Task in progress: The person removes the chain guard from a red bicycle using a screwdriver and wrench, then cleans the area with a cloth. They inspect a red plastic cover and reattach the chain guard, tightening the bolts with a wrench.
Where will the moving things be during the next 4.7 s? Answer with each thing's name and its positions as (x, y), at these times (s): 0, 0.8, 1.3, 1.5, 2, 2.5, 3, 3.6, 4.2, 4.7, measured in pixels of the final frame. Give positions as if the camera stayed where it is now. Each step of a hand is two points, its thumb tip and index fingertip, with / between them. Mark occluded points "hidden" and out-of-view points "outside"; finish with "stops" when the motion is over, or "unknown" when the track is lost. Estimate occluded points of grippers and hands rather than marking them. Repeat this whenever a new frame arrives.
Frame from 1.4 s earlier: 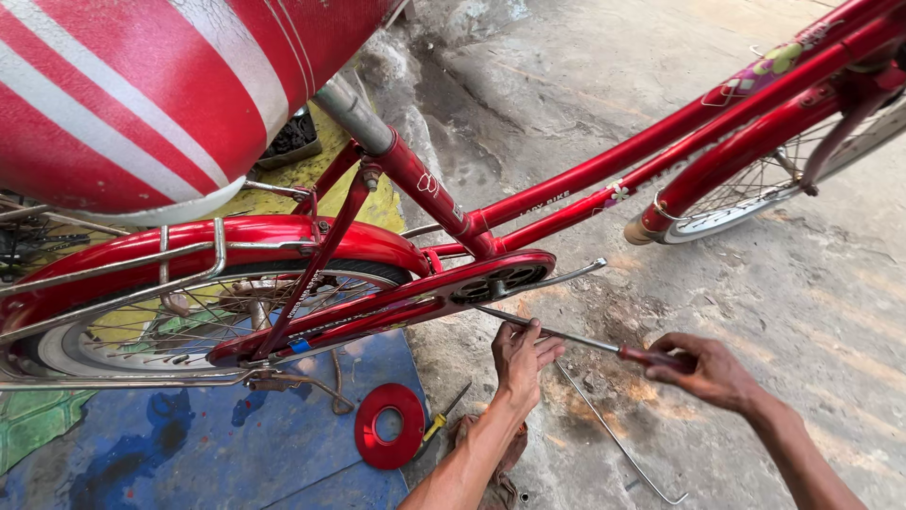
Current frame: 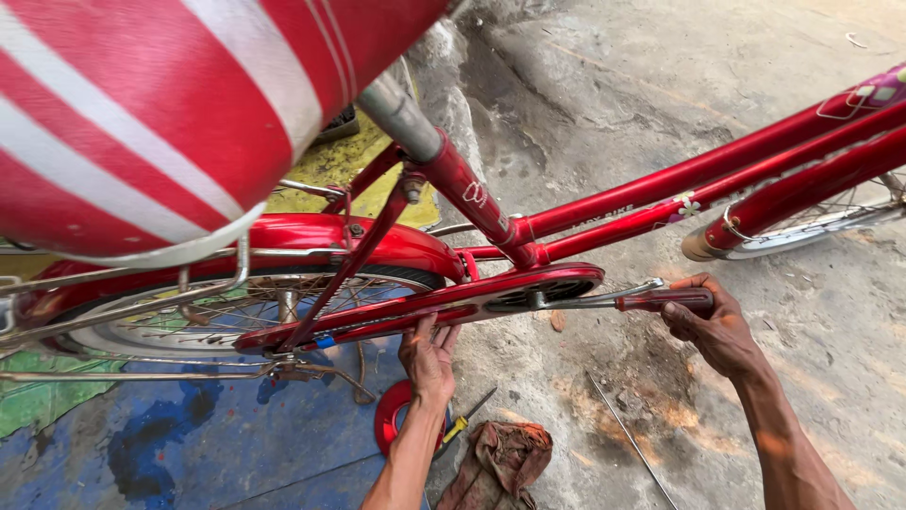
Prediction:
long screwdriver with red handle: (620, 303) (614, 306) (585, 302) (584, 303) (583, 305) (582, 305) (582, 304) (759, 388) (533, 471) (512, 490)
left hand: (431, 317)/(422, 306) (434, 316)/(425, 305) (436, 314)/(425, 303) (437, 315)/(425, 303) (438, 316)/(425, 302) (438, 313)/(422, 300) (438, 313)/(427, 304) (454, 327)/(447, 323) (509, 482)/(521, 461) (535, 336)/(525, 340)
right hand: (671, 309)/(673, 294) (671, 312)/(678, 295) (639, 301)/(644, 285) (635, 303)/(640, 286) (633, 306)/(644, 290) (634, 305)/(641, 291) (640, 299)/(646, 286) (845, 388)/(846, 392) (563, 432)/(581, 413) (654, 306)/(668, 268)

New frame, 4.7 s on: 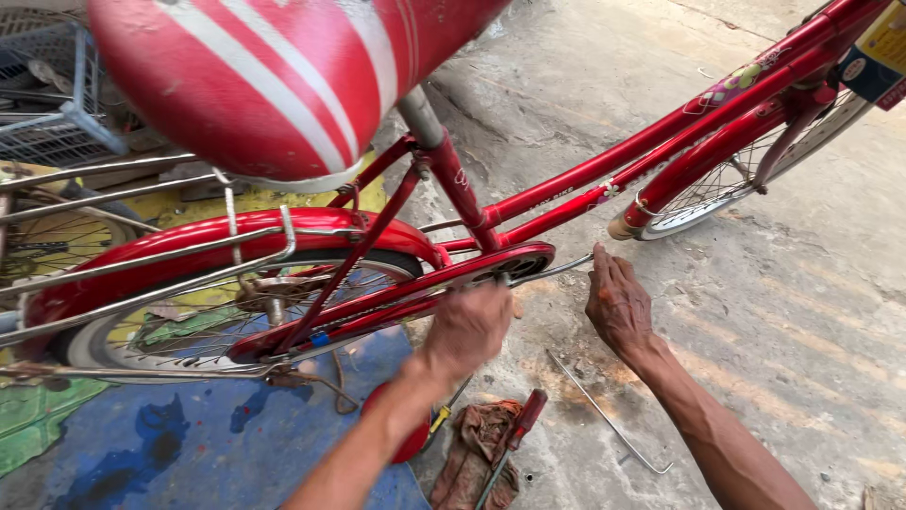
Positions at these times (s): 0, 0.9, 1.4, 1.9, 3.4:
metal bicycle crank arm: (552, 271) (516, 291) (466, 301) (519, 264) (520, 265)
left hand: (506, 308)/(498, 314) (416, 214)/(383, 163) (412, 215)/(384, 160) (413, 219)/(376, 173) (413, 225)/(372, 186)
right hand: (594, 277)/(600, 245) (512, 321)/(508, 301) (428, 349)/(425, 317) (535, 276)/(527, 246) (530, 292)/(530, 249)

